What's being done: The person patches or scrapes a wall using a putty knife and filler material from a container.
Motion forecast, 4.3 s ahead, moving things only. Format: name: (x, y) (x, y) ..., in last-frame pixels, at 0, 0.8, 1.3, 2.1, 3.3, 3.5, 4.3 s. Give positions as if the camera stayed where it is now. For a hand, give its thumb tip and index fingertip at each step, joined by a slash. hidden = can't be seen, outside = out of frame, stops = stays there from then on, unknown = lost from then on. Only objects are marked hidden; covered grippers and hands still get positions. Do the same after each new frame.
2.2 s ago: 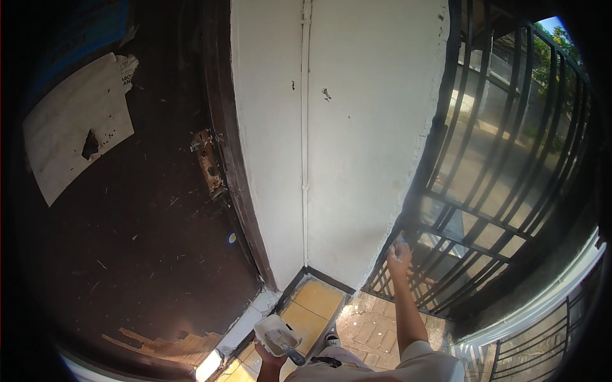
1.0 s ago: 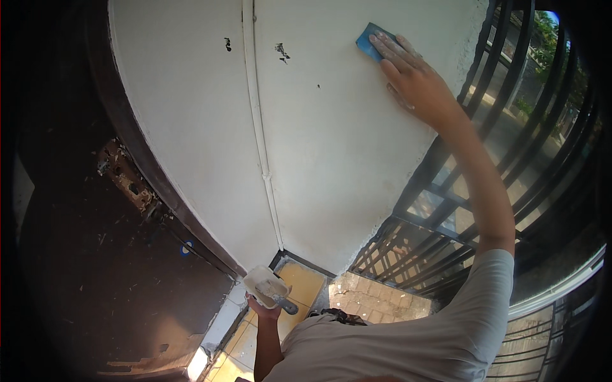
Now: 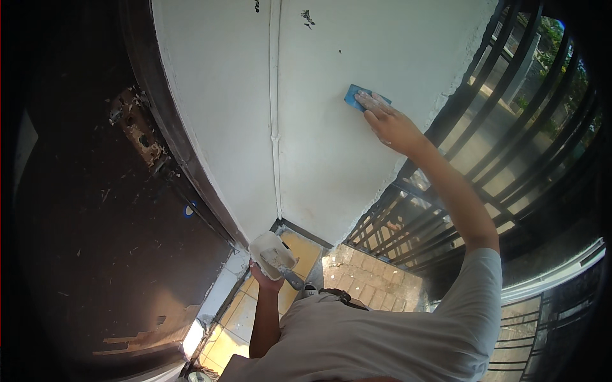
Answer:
white plastic filler container: (273, 255) (261, 262) (259, 265) (262, 260) (269, 260) (266, 262) (268, 267)
putty knife with blue-grey handle: (287, 272) (277, 277) (276, 279) (277, 275) (284, 276) (281, 277) (282, 283)
folded blue sandpaper: (364, 98) (312, 121) (309, 141) (312, 156) (318, 148) (308, 150) (303, 145)
left hand: (251, 255)/(266, 240) (241, 265)/(253, 249) (240, 268)/(253, 252) (242, 262)/(256, 246) (251, 259)/(264, 245) (247, 261)/(261, 247) (250, 266)/(262, 252)
right hand: (376, 121)/(372, 116) (320, 138)/(320, 134) (318, 162)/(317, 158) (320, 168)/(319, 164) (329, 163)/(329, 158) (319, 164)/(319, 159) (317, 157)/(317, 152)

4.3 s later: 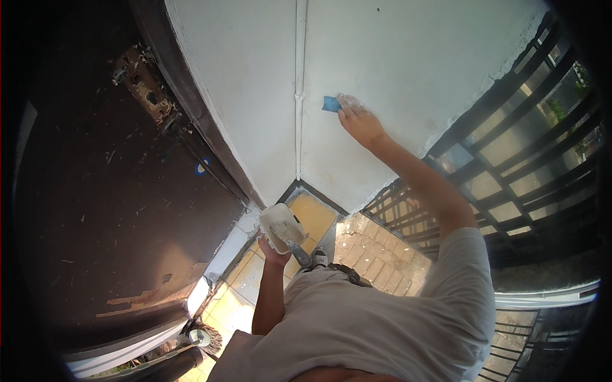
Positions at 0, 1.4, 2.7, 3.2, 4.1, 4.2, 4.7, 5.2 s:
white plastic filler container: (282, 228) (286, 211) (288, 210) (284, 206) (294, 211) (296, 209) (309, 213) (300, 219)
putty knife with blue-grey handle: (294, 247) (299, 230) (302, 227) (300, 222) (305, 227) (307, 226) (318, 235) (313, 241)
folded blue sandpaper: (334, 104) outside outside hidden (351, 34) (377, 15) hidden hidden
left hand: (263, 225)/(277, 213) (263, 211)/(280, 197) (265, 212)/(282, 195) (262, 210)/(276, 194) (270, 208)/(288, 194) (274, 206)/(292, 194) (289, 204)/(309, 196) (279, 213)/(299, 202)
right hand: (347, 119)/(348, 113) outside outside unknown

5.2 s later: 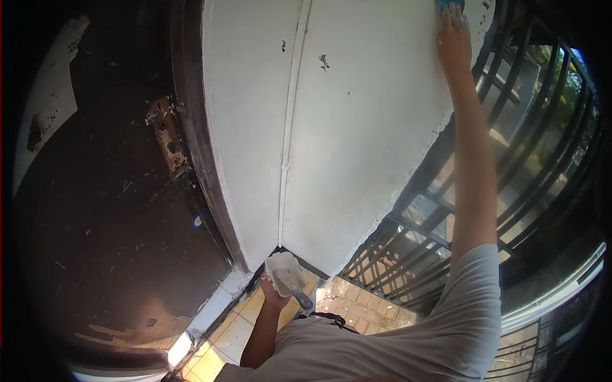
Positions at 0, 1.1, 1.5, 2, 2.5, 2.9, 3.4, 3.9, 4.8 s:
white plastic filler container: (285, 273) (274, 310) (302, 308) (309, 332) (296, 339) (336, 348) outside outside hidden
putty knife with blue-grey handle: (297, 292) (287, 324) (311, 326) (319, 348) (306, 354) (335, 364) outside outside hidden
folded blue sandpaper: (449, 6) (394, 330) (377, 331) (484, 257) (334, 311) (392, 343) outside outside hidden
left hand: (266, 268)/(283, 258) (255, 307)/(271, 296) (280, 302)/(300, 295) (288, 325)/(307, 316) (275, 336)/(292, 324) (320, 341)/(338, 334) (367, 379)/outside outside unknown
right hand: (449, 25)/(445, 4) (392, 323)/(402, 325) (374, 329)/(380, 336) (480, 263)/(476, 265) (340, 314)/(342, 315) (392, 345)/(389, 348) outside outside unknown

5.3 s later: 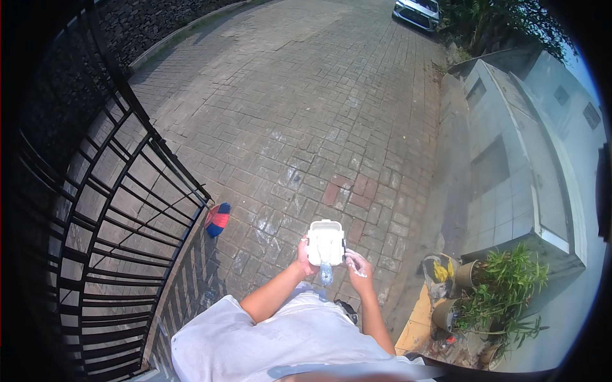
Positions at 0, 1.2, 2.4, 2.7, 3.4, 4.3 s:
white plastic filler container: (325, 243) (383, 123) (385, 55) (386, 51) (379, 34) (373, 23)
putty knife with blue-grey handle: (325, 265) (387, 137) (391, 61) (395, 45) (385, 30) (379, 20)
folded blue sandpaper: (345, 251) (397, 129) (401, 54) hidden hidden hidden
left hand: (310, 232)/(333, 230) (372, 115)/(385, 118) (378, 52)/(384, 52) (378, 48)/(385, 48) (374, 32)/(380, 32) (368, 21)/(372, 22)
right hand: (348, 260)/(346, 254) (397, 131)/(394, 127) (399, 53)/(397, 54) (398, 47)/(395, 45) (386, 32)/(385, 30) (380, 20)/(378, 21)

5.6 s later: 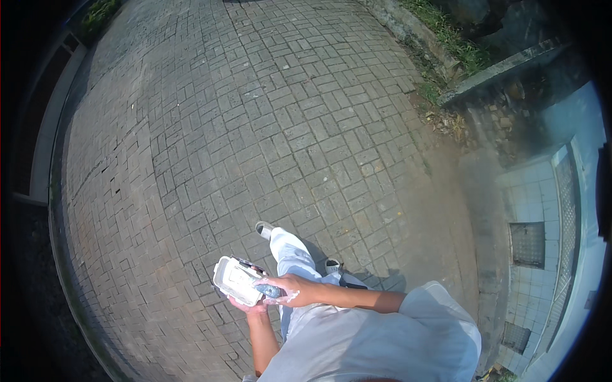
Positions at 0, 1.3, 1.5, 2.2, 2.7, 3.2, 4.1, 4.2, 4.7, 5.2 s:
white plastic filler container: (238, 281) (146, 73) (145, 61) (139, 30) (145, 13) (153, 2) outside outside outside outside
putty knife with blue-grey handle: (258, 287) (149, 58) (146, 48) (142, 18) (147, 6) outside outside stops
left hand: (224, 290)/(234, 266) (136, 80)/(144, 70) (136, 66)/(144, 57) (131, 35)/(138, 29) (138, 16)/(145, 11) (147, 5)/(155, 1) outside outside outside outside
right hand: (269, 303)/(256, 285) (148, 60)/(151, 58) (144, 49)/(148, 46) (143, 18)/(143, 16) (149, 6)/(149, 4) outside outside outside stops

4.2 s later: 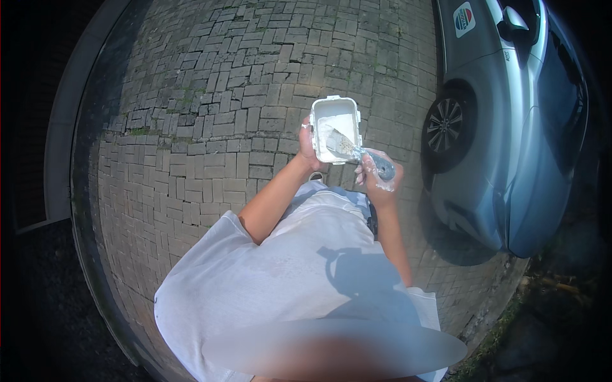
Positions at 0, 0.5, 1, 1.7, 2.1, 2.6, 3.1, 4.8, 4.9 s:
white plastic filler container: (336, 130) (324, 38) outside outside outside outside outside outside outside
putty knife with blue-grey handle: (361, 154) (350, 37) outside outside outside outside outside hidden hidden
left hand: (309, 113)/(345, 113) (302, 24)/(327, 25) outside outside outside outside outside outside unknown
right hand: (363, 157)/(361, 150) (350, 36)/(350, 36) outside outside outside outside outside unknown

